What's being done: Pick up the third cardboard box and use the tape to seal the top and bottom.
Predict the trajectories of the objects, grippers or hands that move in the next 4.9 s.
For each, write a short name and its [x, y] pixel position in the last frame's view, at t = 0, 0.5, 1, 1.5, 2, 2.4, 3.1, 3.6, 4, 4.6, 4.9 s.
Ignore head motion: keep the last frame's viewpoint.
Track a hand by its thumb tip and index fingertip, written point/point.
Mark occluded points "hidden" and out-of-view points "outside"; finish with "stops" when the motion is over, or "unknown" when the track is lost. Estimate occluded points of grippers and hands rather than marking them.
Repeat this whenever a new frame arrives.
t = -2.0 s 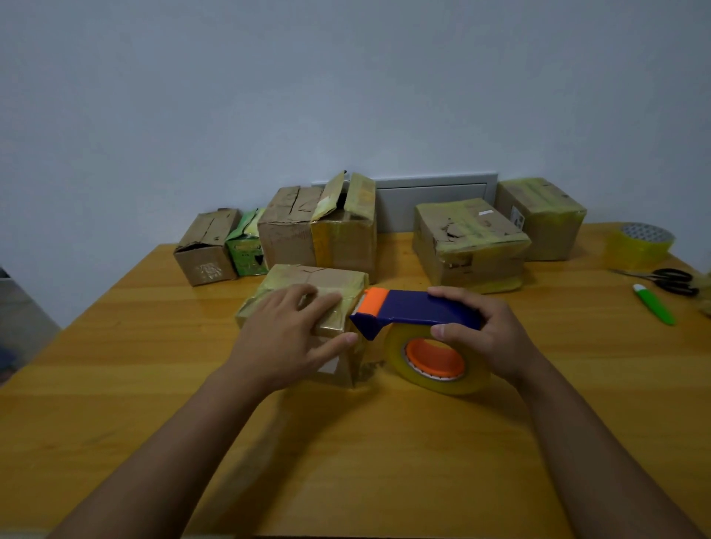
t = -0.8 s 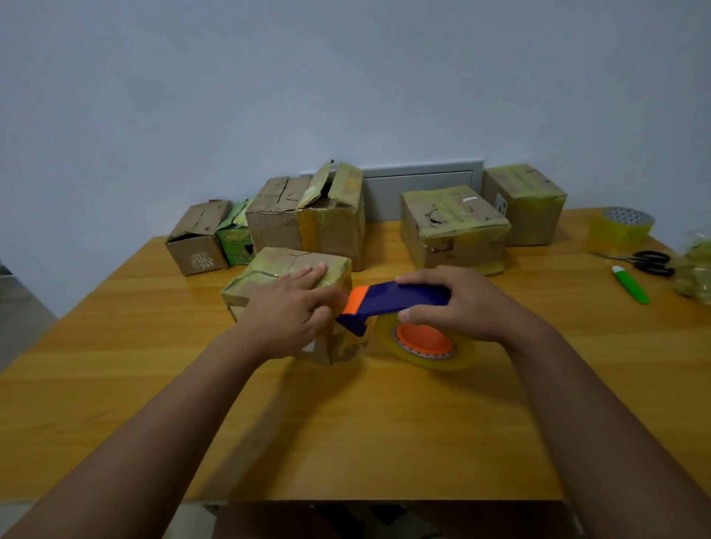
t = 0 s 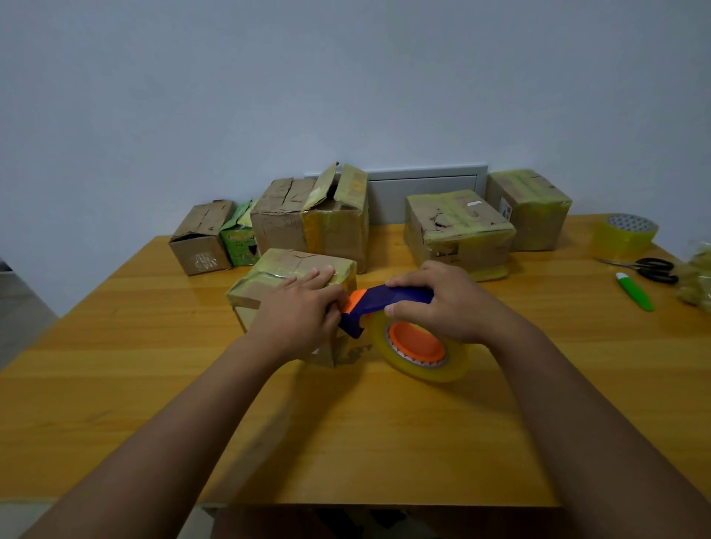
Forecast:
small taped cardboard box: [293, 303] [291, 307] [287, 306] [285, 308] [278, 303] [281, 296] [283, 295] [291, 295] [319, 292] [279, 294] [279, 294]
blue and orange tape dispenser with tape roll: [409, 326] [409, 326] [405, 329] [397, 328] [452, 341] [409, 320] [415, 327] [419, 308] [427, 289] [420, 285] [419, 282]
left hand: [340, 303]/[349, 297] [340, 303]/[349, 297] [337, 302]/[346, 294] [336, 301]/[347, 294] [332, 300]/[345, 282] [304, 309]/[325, 269] [311, 302]/[307, 262] [319, 312]/[318, 272] [342, 311]/[348, 270] [306, 222]/[336, 255] [330, 241]/[348, 255]
right hand: [385, 305]/[381, 280] [384, 304]/[378, 280] [377, 308]/[373, 280] [354, 293]/[371, 290] [416, 320]/[415, 295] [394, 292]/[400, 267] [411, 310]/[414, 277] [426, 292]/[428, 259] [446, 269]/[438, 234] [443, 268]/[429, 230] [445, 265]/[429, 222]

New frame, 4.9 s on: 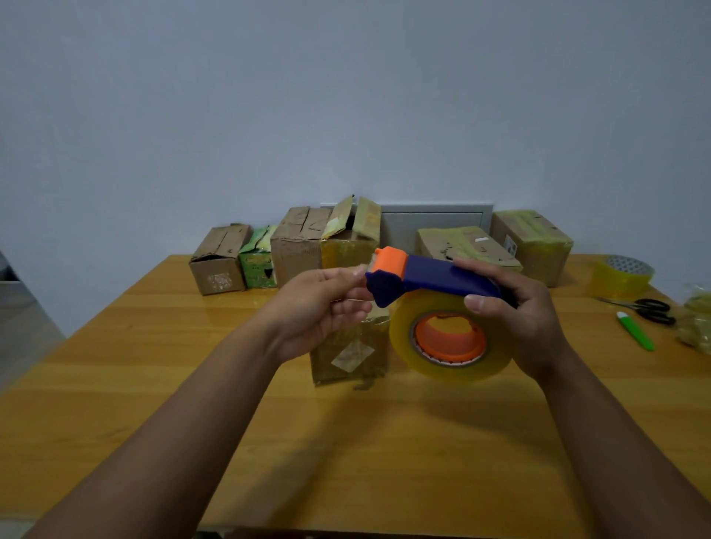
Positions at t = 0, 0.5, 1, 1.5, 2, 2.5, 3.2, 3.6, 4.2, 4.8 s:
small taped cardboard box: [350, 329] [350, 329] [350, 329] [350, 329] [350, 329] [350, 329] [350, 329] [350, 329] [333, 313] [337, 313]
blue and orange tape dispenser with tape roll: [444, 315] [424, 308] [413, 315] [440, 304] [417, 310] [436, 320] [440, 316] [439, 319] [432, 334] [422, 339]
left hand: [363, 272]/[376, 285] [345, 279]/[361, 278] [329, 287]/[340, 294] [310, 275]/[317, 287] [286, 284]/[293, 300] [281, 298]/[286, 315] [288, 300]/[290, 322] [290, 305]/[292, 319] [313, 328]/[302, 302] [335, 352]/[330, 311]
right hand: [471, 300]/[455, 260] [451, 296]/[435, 255] [430, 309]/[415, 267] [452, 294]/[434, 257] [427, 297]/[410, 265] [441, 306]/[420, 277] [442, 298]/[424, 269] [440, 303]/[422, 275] [438, 325]/[420, 294] [427, 330]/[414, 298]

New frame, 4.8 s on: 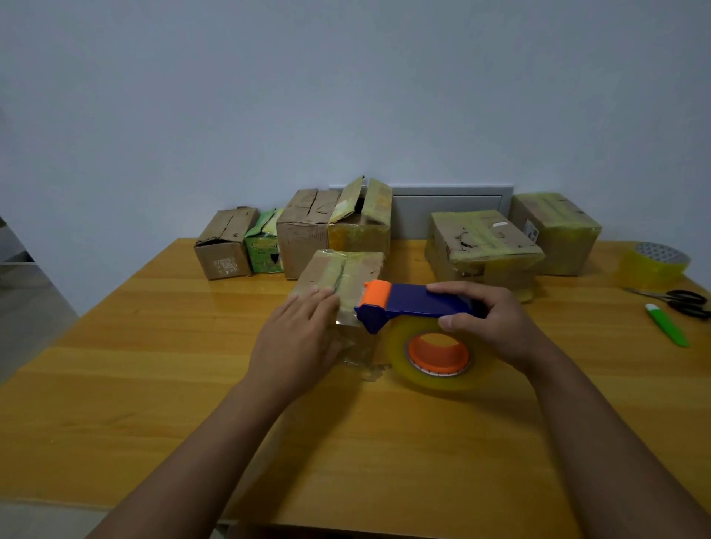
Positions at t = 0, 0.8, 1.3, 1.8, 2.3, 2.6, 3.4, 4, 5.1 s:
blue and orange tape dispenser with tape roll: [433, 332] [434, 336] [450, 343] [438, 328] [436, 319] [413, 315] [421, 318] stops
left hand: [341, 343]/[335, 299] [352, 324]/[337, 306] [355, 322]/[337, 306] [341, 316]/[339, 302] [349, 333]/[341, 300] [371, 307]/[342, 304] [350, 316]/[338, 309] [362, 311]/[345, 301] [348, 323]/[346, 299]
right hand: [438, 322]/[425, 287] [442, 334]/[429, 294] [460, 347]/[439, 303] [411, 302]/[403, 295] [430, 298]/[439, 272] [407, 299]/[428, 272] [420, 315]/[439, 283] stops

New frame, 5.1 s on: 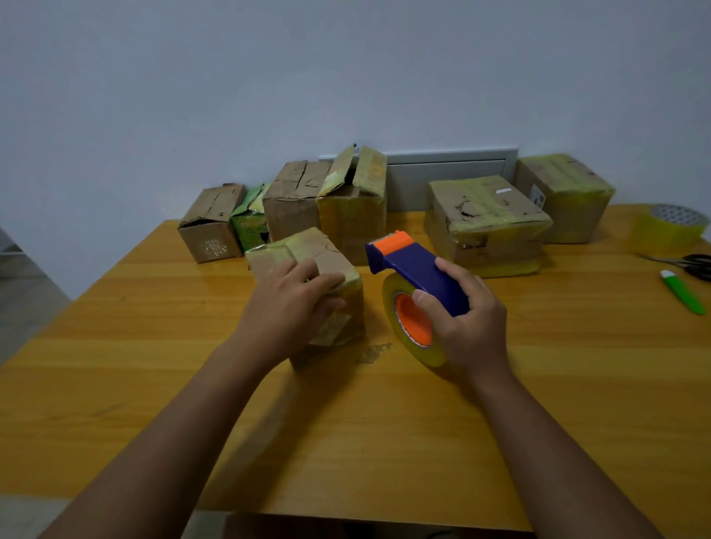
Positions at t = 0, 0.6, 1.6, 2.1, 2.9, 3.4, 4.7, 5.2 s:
small taped cardboard box: [308, 293] [306, 291] [281, 301] [280, 302] [279, 302] [307, 295] [311, 299] [335, 296]
blue and orange tape dispenser with tape roll: [419, 296] [418, 295] [417, 298] [417, 298] [417, 297] [420, 296] [421, 297] [437, 286]
left hand: [340, 304]/[338, 278] [322, 307]/[322, 284] [304, 317]/[312, 274] [324, 327]/[316, 276] [322, 323]/[316, 290] [311, 311]/[316, 295] [338, 291]/[330, 274] [360, 296]/[353, 286]
right hand: [422, 294]/[438, 257] [419, 294]/[439, 257] [419, 294]/[439, 257] [419, 294]/[440, 257] [422, 295]/[441, 256] [424, 295]/[443, 259] [425, 294]/[446, 258] [449, 281]/[463, 244]

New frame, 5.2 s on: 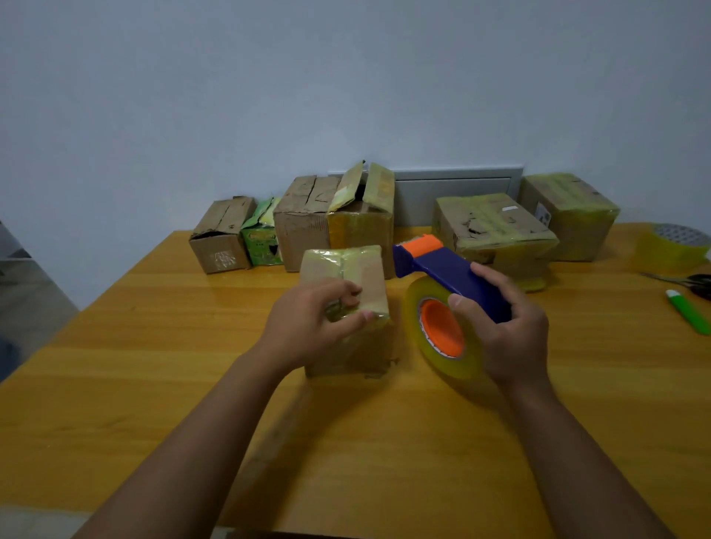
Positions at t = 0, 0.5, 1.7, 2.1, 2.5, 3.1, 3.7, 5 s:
blue and orange tape dispenser with tape roll: [449, 303] [464, 329] [424, 344] [467, 346] [471, 329] [486, 325] [489, 314] [461, 347]
left hand: [372, 312]/[365, 301] [364, 281]/[363, 293] [338, 289]/[344, 299] [273, 262]/[278, 270] [279, 282]/[286, 293] [289, 293]/[299, 303] [288, 298]/[270, 281] [361, 333]/[358, 303]
right hand: [461, 299]/[474, 263] [503, 328]/[489, 274] [457, 346]/[440, 289] [491, 351]/[463, 292] [483, 321]/[459, 279] [503, 310]/[469, 276] [503, 293]/[469, 261] [476, 343]/[452, 302]

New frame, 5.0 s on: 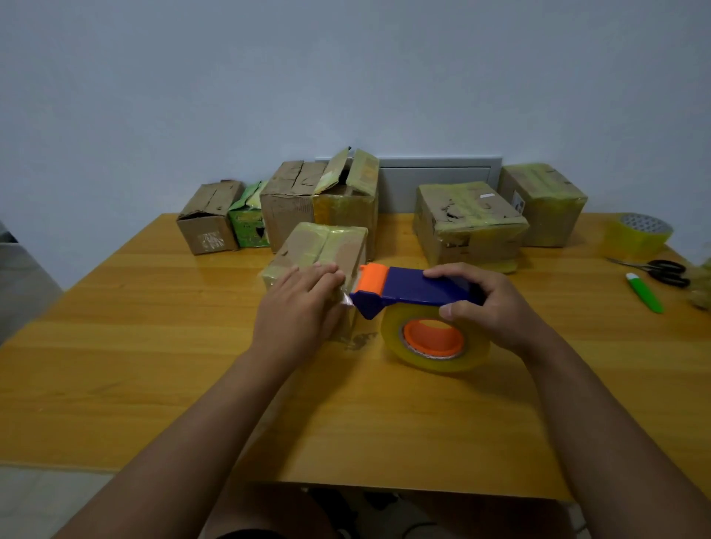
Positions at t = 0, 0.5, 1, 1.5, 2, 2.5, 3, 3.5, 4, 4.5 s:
blue and orange tape dispenser with tape roll: [428, 315] [428, 310] [432, 317] [436, 321] [430, 327] [414, 293] [409, 291] [412, 290] stops
left hand: [340, 306]/[338, 278] [331, 303]/[336, 275] [338, 301]/[337, 275] [342, 302]/[339, 278] [328, 290]/[341, 271] [359, 300]/[344, 268] [344, 294]/[342, 276] [340, 274]/[345, 270] [350, 300]/[337, 282] [337, 293]/[341, 277]
right hand: [441, 309]/[422, 274] [426, 294]/[406, 272] [438, 313]/[421, 277] [427, 315]/[416, 282] [406, 308]/[398, 295] [415, 276]/[426, 252] [413, 281]/[426, 252] [419, 286]/[430, 256] [422, 288]/[434, 256] [424, 290]/[436, 257]

